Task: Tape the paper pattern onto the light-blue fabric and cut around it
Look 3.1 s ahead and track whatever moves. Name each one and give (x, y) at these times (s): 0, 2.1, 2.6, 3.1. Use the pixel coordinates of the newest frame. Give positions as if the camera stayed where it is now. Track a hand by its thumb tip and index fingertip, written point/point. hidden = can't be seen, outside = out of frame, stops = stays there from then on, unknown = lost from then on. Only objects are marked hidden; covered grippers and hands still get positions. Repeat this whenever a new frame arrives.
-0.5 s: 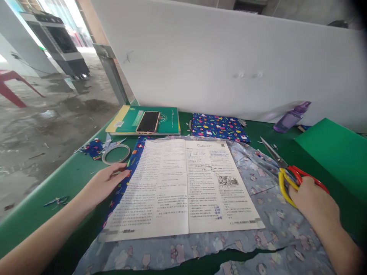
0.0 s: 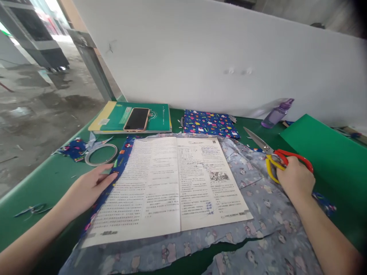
scissors with red and yellow handles: (272, 155) (298, 186) (304, 204) (322, 218)
light-blue patterned fabric: (248, 187) (256, 189) stops
right hand: (281, 163)/(284, 164) (284, 203)/(277, 191) (308, 237)/(282, 209) (310, 233)/(287, 224)

